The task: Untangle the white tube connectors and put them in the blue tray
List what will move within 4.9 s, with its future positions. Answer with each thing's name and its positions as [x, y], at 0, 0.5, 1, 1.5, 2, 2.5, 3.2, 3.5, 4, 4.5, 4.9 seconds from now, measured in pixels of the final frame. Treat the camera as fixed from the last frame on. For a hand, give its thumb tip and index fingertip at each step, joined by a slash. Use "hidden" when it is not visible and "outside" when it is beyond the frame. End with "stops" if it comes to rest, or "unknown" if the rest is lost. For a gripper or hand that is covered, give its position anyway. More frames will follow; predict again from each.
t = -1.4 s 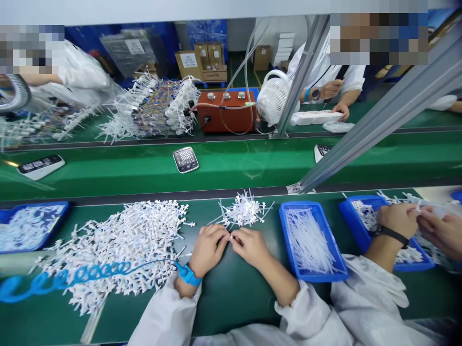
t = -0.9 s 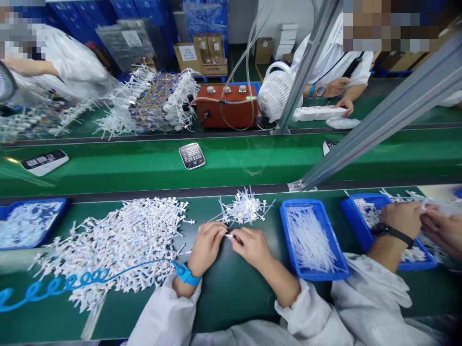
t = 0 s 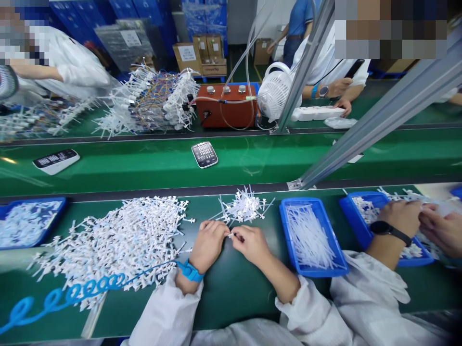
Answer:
left hand: [226, 231]/[229, 235] [221, 229]/[225, 232] [228, 235]/[229, 238] [227, 234]/[228, 238] [227, 234]/[228, 236] [227, 233]/[229, 235] [228, 233]/[232, 229] [227, 235]/[228, 234] [215, 229]/[219, 226] [225, 233]/[230, 231] [225, 230]/[228, 232]

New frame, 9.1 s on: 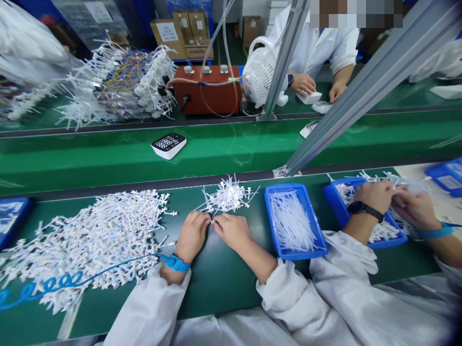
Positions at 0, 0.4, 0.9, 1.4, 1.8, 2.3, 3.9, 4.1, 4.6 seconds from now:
white tube connector: [212, 221] [213, 221] [213, 220] [213, 225] [210, 226] [209, 210] hidden hidden hidden
left hand: [209, 219]/[211, 220] [210, 220]/[212, 221] [211, 220]/[213, 221] [202, 227]/[196, 213] [208, 228]/[212, 223] [207, 211]/[208, 210] [229, 228]/[228, 228] unknown
right hand: [215, 223]/[216, 223] [215, 223]/[218, 224] [216, 223]/[217, 224] [215, 224]/[214, 227] [211, 225]/[212, 229] [221, 232]/[204, 228] [211, 234]/[209, 234] stops

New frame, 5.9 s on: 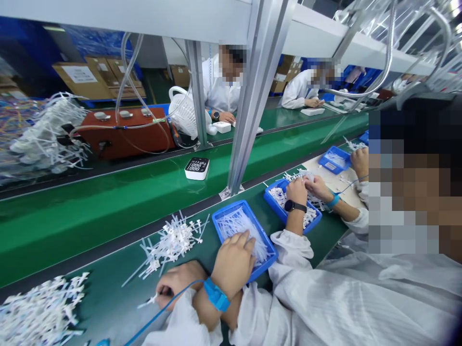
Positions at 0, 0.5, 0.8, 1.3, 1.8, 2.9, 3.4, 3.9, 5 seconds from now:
white tube connector: [152, 301] [154, 300] [153, 299] [155, 300] hidden [161, 283] stops
left hand: [251, 255]/[257, 242] [250, 247]/[250, 249] [242, 241]/[245, 238] [243, 242]/[242, 241] [173, 276]/[185, 255] [151, 287]/[158, 284] stops
right hand: [304, 181]/[302, 185] [307, 173]/[307, 176] [311, 167]/[310, 167] [316, 170]/[311, 172] [185, 264]/[192, 256] [166, 283]/[167, 281] stops

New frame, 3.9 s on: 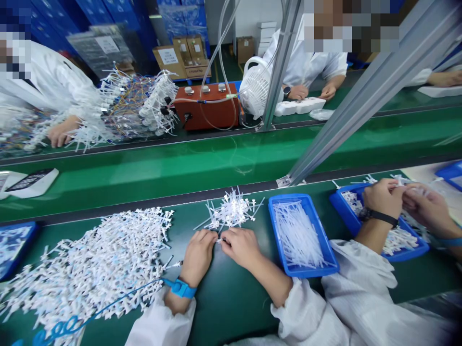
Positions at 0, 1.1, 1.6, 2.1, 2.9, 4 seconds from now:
white tube connector: [219, 240] [218, 239] [219, 238] [203, 210] hidden hidden
white tube connector: hidden hidden hidden hidden [176, 264] [215, 249]
left hand: [215, 238]/[219, 240] [215, 239]/[217, 238] [217, 239]/[219, 240] [197, 218]/[201, 213] [172, 266]/[179, 257] [214, 252]/[215, 244]
right hand: [223, 241]/[224, 241] [222, 240]/[223, 239] [222, 241]/[224, 240] [229, 235]/[223, 236] [223, 251]/[211, 241] [219, 253]/[216, 250]

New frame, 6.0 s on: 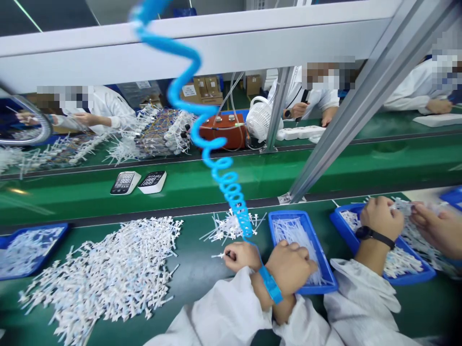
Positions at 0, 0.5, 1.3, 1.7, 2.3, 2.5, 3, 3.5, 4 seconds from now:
left hand: [309, 269]/[307, 271] [239, 252]/[247, 253] [215, 253]/[217, 256] [216, 251]/[217, 256] [216, 251]/[218, 257] [217, 252]/[219, 257] [218, 255]/[220, 258] [215, 253]/[219, 252] [219, 254]/[221, 255]

